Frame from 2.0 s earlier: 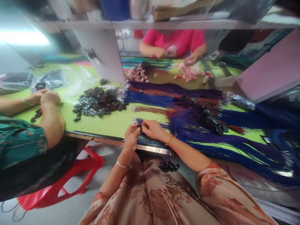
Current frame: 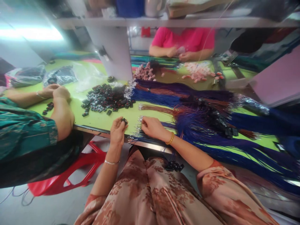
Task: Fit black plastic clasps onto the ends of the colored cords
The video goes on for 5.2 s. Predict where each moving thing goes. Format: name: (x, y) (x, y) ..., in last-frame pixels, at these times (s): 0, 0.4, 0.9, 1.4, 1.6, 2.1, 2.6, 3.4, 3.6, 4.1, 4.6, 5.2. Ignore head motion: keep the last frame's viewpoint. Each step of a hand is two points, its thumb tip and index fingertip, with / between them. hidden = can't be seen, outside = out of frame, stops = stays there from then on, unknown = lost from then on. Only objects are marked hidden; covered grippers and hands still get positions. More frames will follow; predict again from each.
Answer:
black plastic clasp: (124, 121) (134, 125) (137, 126) (138, 127) (139, 128) (137, 127) (137, 126) (138, 126) (140, 126) (142, 126) (142, 126) (144, 128)
blue cord: hidden (141, 130) (142, 130) (143, 130) (144, 133) (154, 132) (155, 132) (154, 133) (155, 133) hidden hidden hidden
purple cord: hidden hidden hidden hidden hidden hidden hidden hidden (150, 118) (146, 124) (146, 127) (146, 128)
left hand: (125, 122)/(122, 118) (133, 125)/(132, 121) (136, 126)/(136, 122) (138, 128)/(136, 123) (139, 128)/(136, 124) (138, 128)/(136, 124) (138, 127)/(137, 124) (138, 127)/(137, 124) (140, 127)/(138, 124) (141, 126)/(141, 122) (142, 127)/(142, 123) (145, 128)/(143, 124)
right hand: (144, 124)/(143, 124) (140, 126)/(141, 128) (142, 126)/(144, 130) (142, 127)/(144, 130) (142, 128)/(143, 131) (151, 121)/(152, 121) (157, 120)/(157, 122) (159, 116)/(158, 117) (153, 118)/(153, 119) (147, 126)/(147, 127) (149, 128)/(148, 128) (147, 129)/(147, 130)

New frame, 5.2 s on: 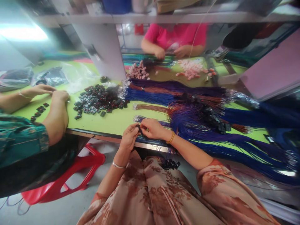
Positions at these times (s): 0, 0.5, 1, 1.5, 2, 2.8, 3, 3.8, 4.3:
black plastic clasp: (139, 128) (139, 126) (139, 126) (139, 126) (139, 126) (142, 126) (141, 126) (202, 105) hidden
brown cord: hidden hidden (147, 106) (136, 107) (143, 124) (144, 126) (143, 125) hidden hidden
left hand: (139, 128)/(138, 124) (140, 126)/(138, 124) (140, 126)/(139, 123) (139, 126)/(138, 123) (139, 126)/(138, 123) (142, 127)/(140, 123) (142, 127)/(140, 124) (135, 123)/(133, 117) (145, 135)/(147, 133)
right hand: (142, 129)/(142, 130) (144, 120)/(144, 123) (153, 108)/(152, 107) (138, 112)/(137, 114) (145, 126)/(146, 127) (144, 126)/(144, 127) (144, 126)/(144, 127) (200, 110)/(205, 103) (160, 139)/(162, 142)

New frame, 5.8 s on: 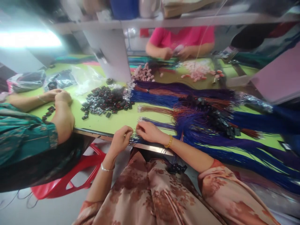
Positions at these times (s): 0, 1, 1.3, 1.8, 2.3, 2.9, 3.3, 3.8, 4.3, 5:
black plastic clasp: hidden (132, 123) (136, 126) (138, 127) (140, 130) (136, 130) (139, 129) (140, 127) (142, 128) (143, 128)
blue cord: hidden (139, 126) (141, 128) (142, 129) (144, 133) (154, 135) (156, 134) hidden hidden hidden
purple cord: hidden hidden hidden hidden hidden hidden (151, 120) (143, 120) (145, 127) (145, 128)
left hand: (132, 132)/(133, 133) (131, 123)/(131, 119) (136, 126)/(137, 122) (138, 128)/(138, 124) (140, 128)/(138, 126) (136, 129)/(135, 126) (139, 127)/(138, 125) (139, 126)/(139, 124) (141, 127)/(141, 124) (142, 128)/(141, 125)
right hand: (137, 131)/(137, 132) (140, 127)/(141, 129) (142, 128)/(147, 133) (143, 129)/(147, 134) (143, 131)/(143, 132) (154, 121)/(155, 122) (156, 121)/(155, 121) (143, 121)/(143, 123) (146, 128)/(146, 129) (146, 130)/(146, 131)

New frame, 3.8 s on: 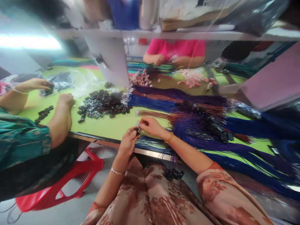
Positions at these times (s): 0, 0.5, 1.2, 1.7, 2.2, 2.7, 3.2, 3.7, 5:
black plastic clasp: (137, 131) (139, 132) (140, 133) (140, 133) (140, 131) (140, 131) (139, 131) (142, 132) (200, 110)
purple cord: (141, 124) (142, 131) (142, 133) (142, 133) hidden hidden hidden hidden hidden
brown cord: hidden hidden hidden hidden hidden (149, 112) (141, 117) (146, 130) hidden
right hand: (141, 126)/(140, 127) (143, 133)/(143, 134) (143, 134)/(143, 135) (143, 133)/(143, 134) (151, 114)/(150, 115) (152, 111)/(151, 111) (143, 119)/(143, 121) (146, 132)/(147, 132) (199, 112)/(204, 105)

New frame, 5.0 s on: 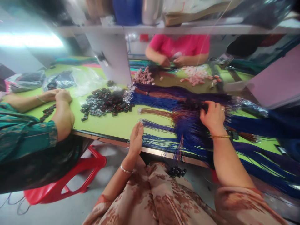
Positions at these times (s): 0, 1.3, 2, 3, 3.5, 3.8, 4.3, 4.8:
black plastic clasp: hidden (124, 126) (139, 130) (142, 133) (140, 131) (142, 130) stops
left hand: (140, 127)/(140, 123) (124, 125)/(124, 123) (139, 130)/(139, 126) (142, 132)/(138, 130) (141, 130)/(139, 128) (142, 129)/(139, 127) stops
right hand: (204, 109)/(208, 102) (143, 131)/(142, 132) (145, 133)/(147, 135) (145, 132)/(145, 134) (155, 120)/(155, 121) (148, 120)/(148, 121) (147, 118)/(146, 119) (148, 130)/(149, 132)

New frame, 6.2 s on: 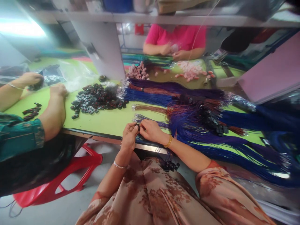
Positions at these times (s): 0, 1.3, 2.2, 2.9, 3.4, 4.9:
black plastic clasp: (138, 128) (138, 126) (139, 126) (198, 97) (195, 105) hidden
bunch of black plastic clasps: (88, 103) (88, 103) (88, 103) (88, 103) (85, 104) (113, 114)
left hand: (139, 126)/(135, 125) (137, 125)/(135, 124) (139, 127)/(136, 125) (137, 124)/(136, 123) (88, 108)/(78, 107) (124, 128)/(122, 122)
right hand: (140, 128)/(141, 130) (142, 121)/(142, 123) (142, 126)/(141, 127) (191, 98)/(195, 92) (191, 105)/(193, 101) (137, 128)/(137, 128)

